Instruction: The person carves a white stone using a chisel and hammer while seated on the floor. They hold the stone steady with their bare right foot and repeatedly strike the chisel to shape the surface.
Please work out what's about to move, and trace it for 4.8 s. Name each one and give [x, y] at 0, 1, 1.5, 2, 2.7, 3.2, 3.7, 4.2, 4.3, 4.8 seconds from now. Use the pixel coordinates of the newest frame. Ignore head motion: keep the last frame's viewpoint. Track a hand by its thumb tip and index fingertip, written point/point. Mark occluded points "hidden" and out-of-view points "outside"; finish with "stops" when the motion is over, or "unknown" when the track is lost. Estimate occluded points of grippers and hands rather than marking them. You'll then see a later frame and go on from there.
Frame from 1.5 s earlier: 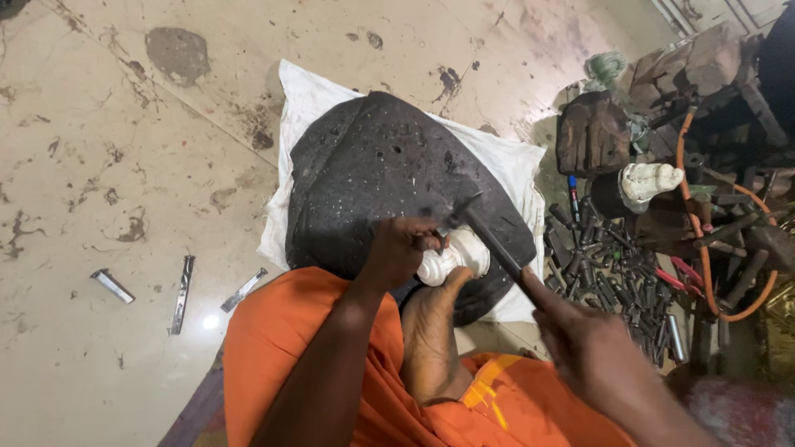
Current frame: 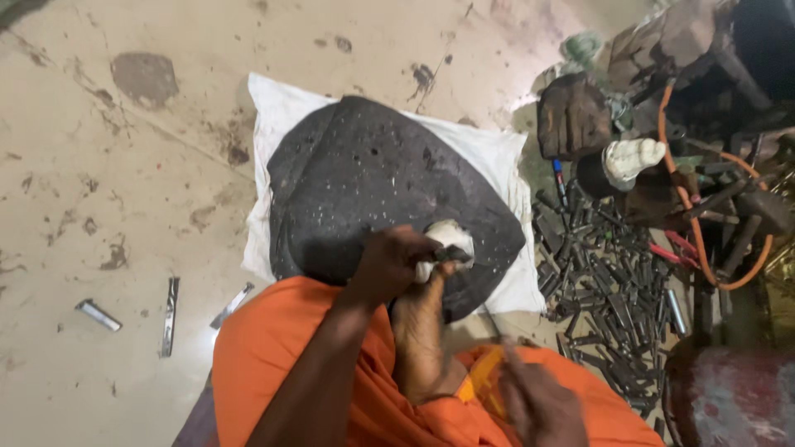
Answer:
dark metal hammer: [487, 315] [535, 321] [506, 260] [486, 247] [515, 271] [477, 275] [508, 294] [482, 278] [537, 324] [482, 309]
small steel chisel: [436, 253] [407, 224] [416, 227] [409, 227] [421, 240] [414, 244] [412, 247] [423, 252] [424, 258] [425, 263]
left hand: [432, 270]/[436, 253] [394, 225]/[404, 222] [414, 241]/[423, 237] [407, 235]/[418, 230] [418, 244]/[424, 238] [416, 246]/[419, 235] [409, 260]/[422, 244] [415, 262]/[430, 247] [418, 258]/[428, 248] [422, 265]/[431, 253]
right hand: [507, 390]/[510, 347] [523, 376]/[548, 347] [534, 336]/[545, 287] [519, 320]/[518, 266] [539, 325]/[549, 288] [521, 353]/[515, 306] [543, 356]/[553, 330] [521, 353]/[520, 309] [535, 355]/[564, 321] [510, 371]/[514, 346]

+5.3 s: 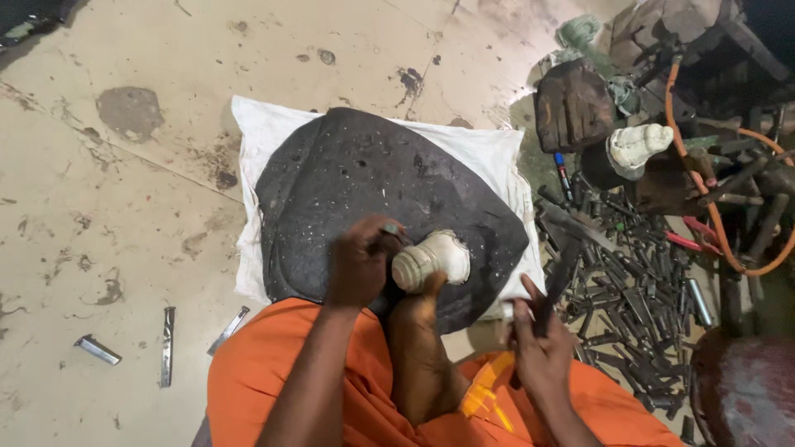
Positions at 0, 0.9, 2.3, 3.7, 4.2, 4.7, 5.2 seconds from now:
dark metal hammer: [556, 282] [429, 197] [530, 219] [475, 293] [539, 329] [528, 327] [499, 324]
small steel chisel: [393, 232] [392, 237] [421, 239] [419, 252] [424, 258] [425, 269] [428, 275]
left hand: [382, 241]/[396, 228] [400, 237]/[400, 235] [413, 241]/[426, 238] [430, 265]/[430, 251] [424, 262]/[429, 253] [420, 270]/[430, 262] [417, 276]/[433, 270]
right hand: [515, 311]/[522, 285] [442, 228]/[455, 224] [546, 310]/[543, 255] [530, 375]/[519, 326] [539, 370]/[551, 334] [535, 376]/[541, 348] [522, 379]/[524, 354]

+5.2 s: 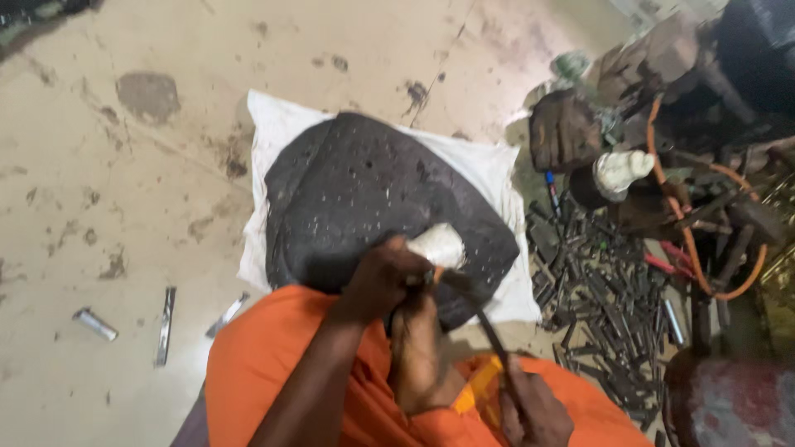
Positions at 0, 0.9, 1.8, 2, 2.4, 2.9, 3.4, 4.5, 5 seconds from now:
dark metal hammer: [488, 329] [514, 253] [475, 271] [559, 290] [479, 289] [474, 310] [533, 245] [528, 194] [529, 227]
small steel chisel: [424, 276] [407, 233] [419, 243] [419, 248] [420, 255] [431, 263] [411, 232] [412, 229] [422, 239]
left hand: [413, 276]/[429, 271] [404, 242]/[413, 242] [415, 247]/[423, 243] [420, 249]/[425, 237] [410, 261]/[429, 249] [431, 273]/[433, 264] [409, 237]/[414, 236] [405, 232]/[416, 230] [416, 250]/[424, 241]
right hand: [507, 384]/[511, 358] [536, 325]/[543, 273] [510, 346]/[505, 300] [554, 327]/[564, 291] [502, 364]/[505, 318] [489, 371]/[498, 333] [551, 318]/[563, 271] [547, 280]/[555, 224] [530, 303]/[537, 255]

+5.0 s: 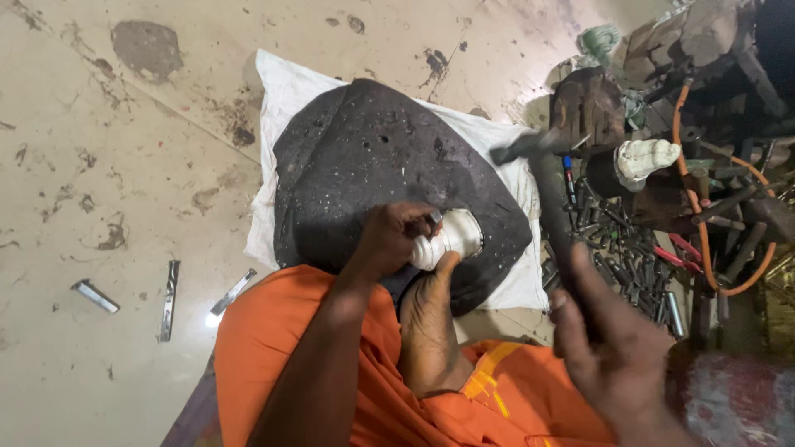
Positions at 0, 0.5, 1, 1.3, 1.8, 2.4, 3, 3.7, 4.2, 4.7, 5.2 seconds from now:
dark metal hammer: [555, 217] [524, 228] [454, 189] [455, 187] [473, 190] [471, 193] [469, 203] [530, 190] [518, 195] [507, 235] [561, 221]
small steel chisel: [435, 221] [416, 210] [420, 216] [411, 211] [405, 207] [385, 221] [381, 209] [437, 225] [446, 228] [444, 234] [447, 237]
left hand: [428, 232]/[437, 223] [416, 217]/[423, 211] [412, 228]/[417, 215] [413, 218]/[415, 217] [404, 212]/[409, 208] [386, 227]/[381, 217] [386, 214]/[392, 210] [436, 233]/[442, 223] [441, 234]/[442, 211] [437, 238]/[446, 233] [439, 236]/[445, 234]
right hand: [549, 296]/[560, 247] [494, 258]/[499, 233] [459, 221]/[467, 211] [462, 218]/[469, 210] [466, 221]/[465, 215] [464, 222]/[460, 219] [463, 229]/[458, 222] [542, 244]/[547, 223] [560, 264]/[557, 213] [554, 294]/[548, 233] [583, 310]/[591, 260]

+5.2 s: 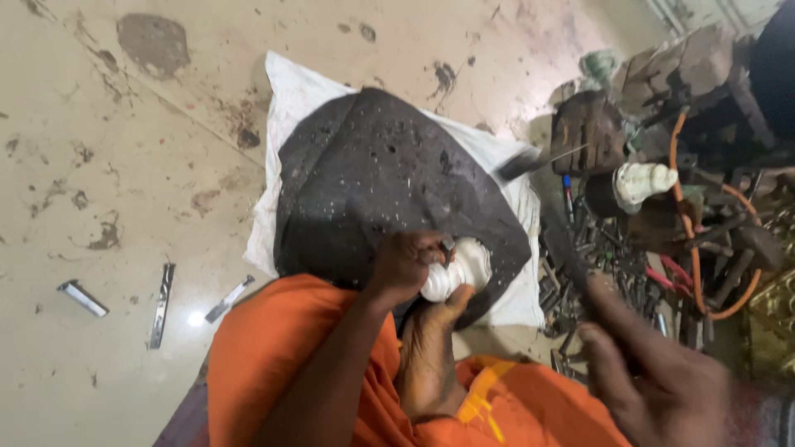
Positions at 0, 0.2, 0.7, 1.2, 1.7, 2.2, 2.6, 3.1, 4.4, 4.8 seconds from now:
dark metal hammer: [565, 242] [508, 274] [583, 290] [529, 310] [491, 317] [535, 322] [536, 308] [540, 320] [499, 347] [513, 359]
small steel chisel: [447, 250] [446, 250] [448, 253] [448, 259] [445, 261] [442, 249] [447, 254] [450, 259] [450, 279] [452, 290]
left hand: [440, 248]/[445, 246] [438, 251]/[447, 249] [439, 253]/[452, 249] [443, 256]/[449, 252] [437, 262]/[450, 255] [444, 265]/[444, 256] [447, 266]/[444, 257] [448, 271]/[452, 257] [451, 302]/[458, 288] [445, 290]/[463, 285]
right hand: [585, 332]/[594, 283] [564, 355]/[567, 305] [558, 363]/[569, 322] [550, 381]/[558, 344] [516, 399]/[530, 360] [533, 376]/[549, 333] [522, 381]/[529, 332] [541, 375]/[559, 335] [499, 386]/[513, 352] [496, 387]/[513, 368]

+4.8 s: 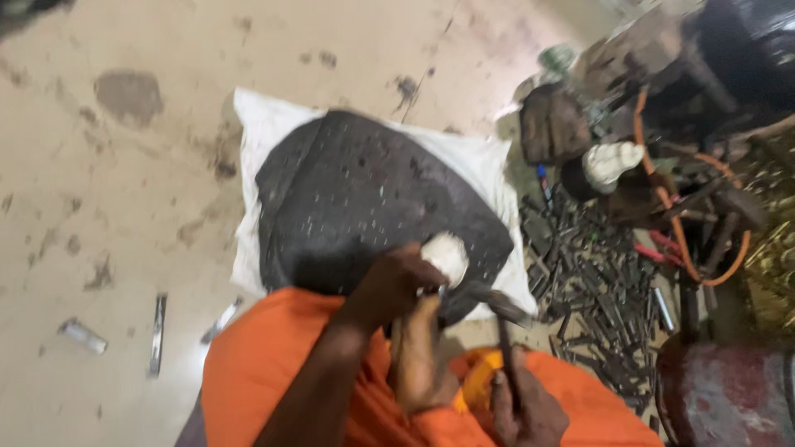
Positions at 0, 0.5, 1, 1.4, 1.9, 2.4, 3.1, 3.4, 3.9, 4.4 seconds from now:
dark metal hammer: [507, 348] [533, 285] [517, 237] [488, 210] [487, 199] [541, 158] [487, 249] [645, 131] [502, 270] [496, 284]
small steel chisel: [439, 288] [393, 225] [423, 240] [421, 243] [422, 241] [426, 241] [428, 245] [429, 244] [434, 245] [434, 252]
left hand: [433, 289]/[448, 282] [396, 230]/[398, 223] [417, 246]/[421, 251] [417, 247]/[420, 247] [418, 244]/[424, 245] [420, 243]/[429, 238] [417, 248]/[421, 249] [423, 253]/[432, 247] stops
right hand: [495, 378]/[507, 356] [536, 339]/[551, 301] [548, 289]/[544, 246] [540, 269]/[525, 222] [537, 248]/[521, 217] [556, 225]/[550, 177] [538, 307]/[526, 264] [607, 251]/[608, 205] [539, 331]/[534, 278] [554, 340]/[556, 291]

